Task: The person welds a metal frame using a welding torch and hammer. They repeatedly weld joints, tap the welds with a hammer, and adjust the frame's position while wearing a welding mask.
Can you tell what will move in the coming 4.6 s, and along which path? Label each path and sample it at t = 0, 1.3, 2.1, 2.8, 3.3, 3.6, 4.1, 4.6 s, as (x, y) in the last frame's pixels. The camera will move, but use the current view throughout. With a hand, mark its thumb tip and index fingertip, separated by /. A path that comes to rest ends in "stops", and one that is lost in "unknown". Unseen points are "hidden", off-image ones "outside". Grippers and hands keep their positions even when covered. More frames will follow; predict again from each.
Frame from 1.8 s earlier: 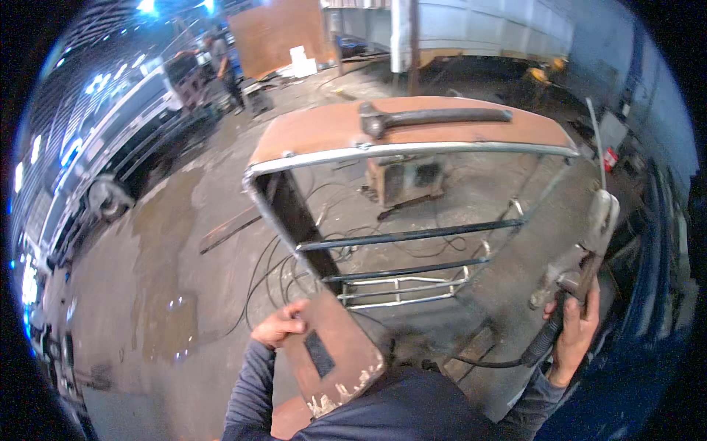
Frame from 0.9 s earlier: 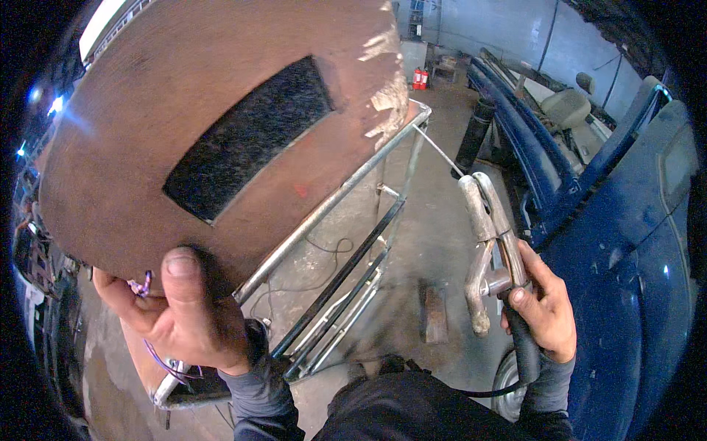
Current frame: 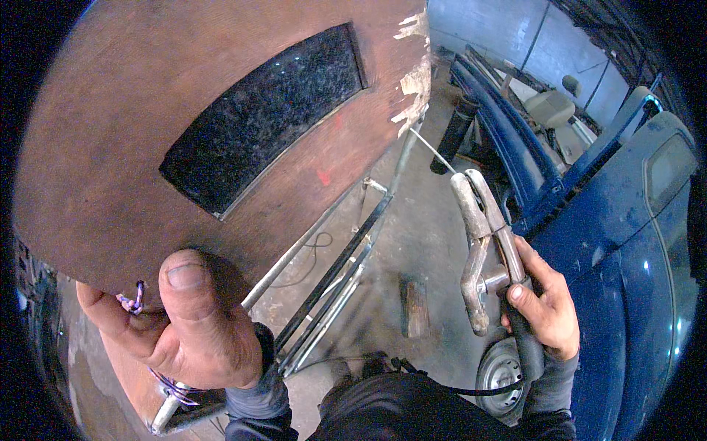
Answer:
brown handheld welding shield: (226, 132) (272, 133) (398, 193) (404, 190) (277, 131) (265, 129) (388, 174) (369, 144)
welding electrode holder: (495, 259) (512, 262) (537, 313) (541, 289) (537, 253) (530, 250) (547, 297) (517, 285)
black welding cable: (486, 391) (507, 386) (506, 389) (510, 388) (516, 380) (507, 378) (504, 381) (498, 365)
left hand: (157, 254)/(86, 236) (151, 283)/(117, 245) (356, 339)/(264, 234) (354, 330)/(193, 225) (137, 292)/(102, 248) (148, 273)/(95, 246) (330, 344)/(192, 178) (304, 304)/(153, 176)
right hand: (509, 289)/(510, 242) (529, 291)/(525, 246) (530, 297)/(526, 286) (549, 287)/(539, 247) (568, 265)/(540, 229) (558, 262)/(533, 226) (554, 265)/(533, 244) (521, 298)/(521, 241)

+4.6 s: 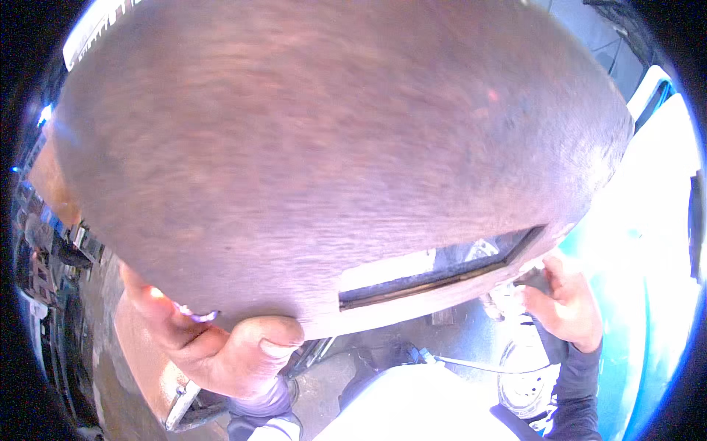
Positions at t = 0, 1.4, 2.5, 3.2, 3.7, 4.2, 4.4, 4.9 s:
brown handheld welding shield: (342, 160) (335, 197) (335, 204) (240, 158) (274, 159) (330, 190) (331, 192) (192, 210)
welding electrode holder: (517, 289) (525, 332) (523, 330) (521, 306) (518, 307) (519, 316) (520, 317) (528, 313)
black welding cable: (492, 369) (505, 407) (503, 407) (504, 406) (504, 404) (503, 405) (502, 406) (507, 412)
left hand: (269, 334)/(144, 203) (226, 374)/(116, 254) (253, 382)/(147, 227) (130, 315)/(88, 280) (145, 311)/(102, 270) (259, 364)/(148, 225) (258, 366)/(152, 221) (117, 367)/(72, 345)
right hand: (519, 302)/(524, 242) (537, 344)/(536, 284) (532, 346)/(533, 281) (538, 342)/(534, 278) (534, 340)/(532, 278) (531, 343)/(528, 279) (537, 346)/(530, 277) (553, 354)/(544, 280)

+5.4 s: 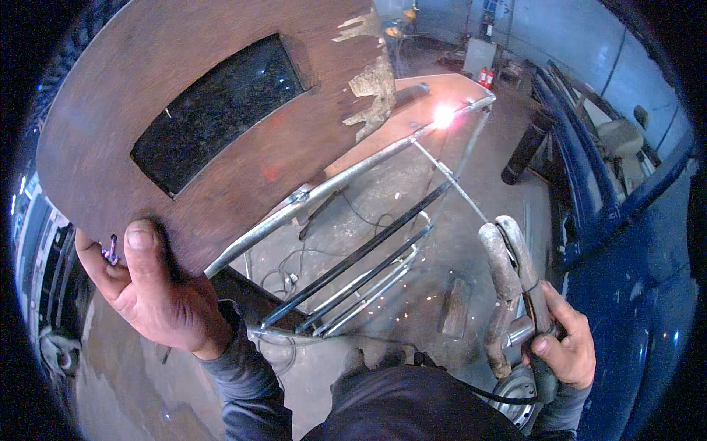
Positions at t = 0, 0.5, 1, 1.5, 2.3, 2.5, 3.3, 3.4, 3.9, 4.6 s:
brown handheld welding shield: (210, 121) (226, 142) (228, 144) (328, 199) (265, 178) (244, 160) (328, 207) (319, 208) (331, 213) outside
welding electrode holder: (519, 303) (492, 329) (480, 325) (507, 350) (498, 339) (498, 339) (502, 355) (502, 356) (501, 354) (375, 365)
black welding cable: (492, 397) (452, 432) (438, 427) (463, 431) (453, 433) (456, 435) (458, 434) (458, 436) (462, 435) (414, 433)
left hand: (124, 226)/(96, 204) (134, 226)/(102, 210) (138, 242)/(109, 224) (221, 335)/(145, 218) (155, 286)/(119, 242) (148, 285)/(120, 260) (232, 341)/(156, 243) (230, 341)/(157, 244) (241, 343)/(162, 240) (208, 387)/(246, 386)
right hand: (535, 344)/(536, 285) (498, 377)/(514, 315) (484, 374)/(504, 313) (507, 376)/(524, 312) (507, 384)/(524, 317) (505, 383)/(521, 317) (503, 385)/(523, 315) (502, 386)/(522, 316) (504, 382)/(519, 317) (414, 390)/(381, 313)

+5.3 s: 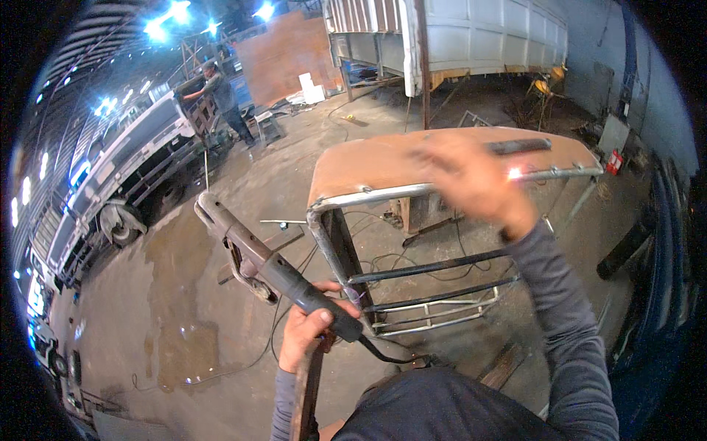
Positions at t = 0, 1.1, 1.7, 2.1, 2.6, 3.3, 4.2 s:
brown handheld welding shield: (307, 397) (289, 347) (290, 360) (294, 377) (320, 404) outside (204, 422)
welding electrode holder: (265, 265) (273, 271) (271, 286) (276, 295) (295, 323) (303, 354) (180, 356)
ball-peen hammer: (503, 148) (582, 154) (606, 148) (596, 161) (530, 125) (498, 149) (498, 149)
black welding cable: (387, 357) (375, 338) (376, 355) (377, 366) (400, 385) (399, 404) (284, 393)
left hand: (327, 312)/(334, 284) (292, 284)/(306, 274) (293, 302)/(307, 290) (299, 315)/(312, 303) (324, 343)/(334, 331) (336, 377)/(344, 361) (190, 365)/(203, 351)
right hand: (426, 178)/(414, 156) (597, 176)/(593, 150) (611, 163)/(612, 143) (604, 176)/(599, 151) (538, 135)/(523, 111) (543, 134)/(533, 111) (311, 401)/(313, 393)

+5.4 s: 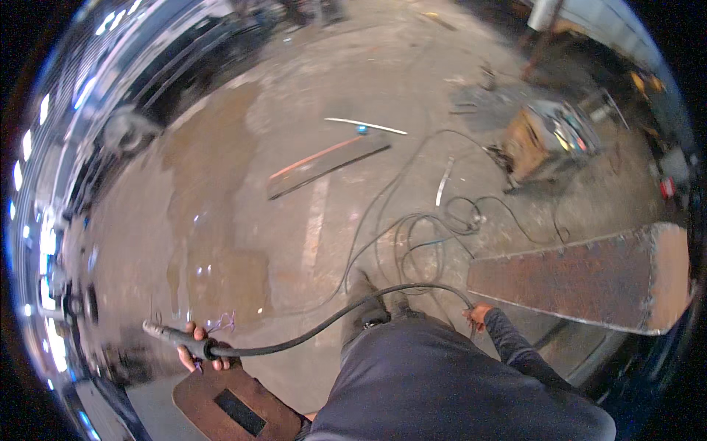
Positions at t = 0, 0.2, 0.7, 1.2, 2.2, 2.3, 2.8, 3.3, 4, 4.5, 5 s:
brown handheld welding shield: (234, 408) (218, 330) (278, 158) (359, 75) (435, 30) (444, 28) (488, 31) (591, 105) (657, 177) (670, 221) (671, 220)
welding electrode holder: (182, 340) (189, 251) (280, 113) (388, 56) (477, 36) (486, 33) (534, 54) (616, 123) (672, 212) (676, 251) (676, 255)
black welding cable: (342, 312) (339, 302) (399, 222) (425, 213) (457, 165) (465, 164) (492, 167) (534, 198) (590, 242) (601, 252) (664, 223)
left hand: (181, 344)/(189, 318) (185, 262)/(202, 241) (277, 117)/(296, 116) (380, 57)/(392, 71) (470, 35)/(475, 50) (476, 33)/(482, 48) (523, 45)/(525, 67) (607, 118)/(606, 132) (669, 203)/(665, 216) (675, 241)/(669, 249) (674, 240)/(666, 245)
right hand: (462, 314)/(469, 325) (451, 326)/(457, 338) (429, 282)/(422, 299) (416, 264)/(413, 277) (427, 202)/(416, 211) (435, 196)/(423, 205) (458, 202)/(450, 205) (519, 225)/(508, 227) (579, 237)/(563, 239) (585, 227)/(576, 229) (674, 236)/(667, 248)

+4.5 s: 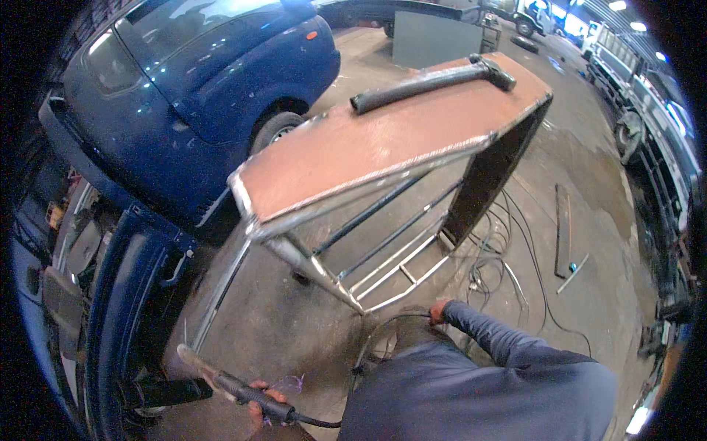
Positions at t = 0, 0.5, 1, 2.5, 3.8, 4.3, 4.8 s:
brown handheld welding shield: (282, 434) (280, 437) (296, 427) (98, 236) (467, 56) (545, 147) (540, 150)
welding electrode holder: (232, 386) (233, 374) (205, 377) (554, 256) (518, 258) (519, 288) (532, 295)
black welding cable: (370, 336) (312, 414) hidden (470, 364) hidden hidden hidden
left hand: (246, 400)/(256, 383) (259, 397)/(273, 384) (279, 392)/(291, 389) (105, 290)/(99, 273) (400, 66)/outside (497, 194)/(412, 47) (487, 188)/(417, 57)
right hand: (429, 326)/(434, 319) (287, 388)/(282, 366) (256, 395)/(233, 365) (553, 287)/(564, 255) (520, 294)/(529, 265) (524, 294)/(533, 263) (545, 293)/(545, 265)

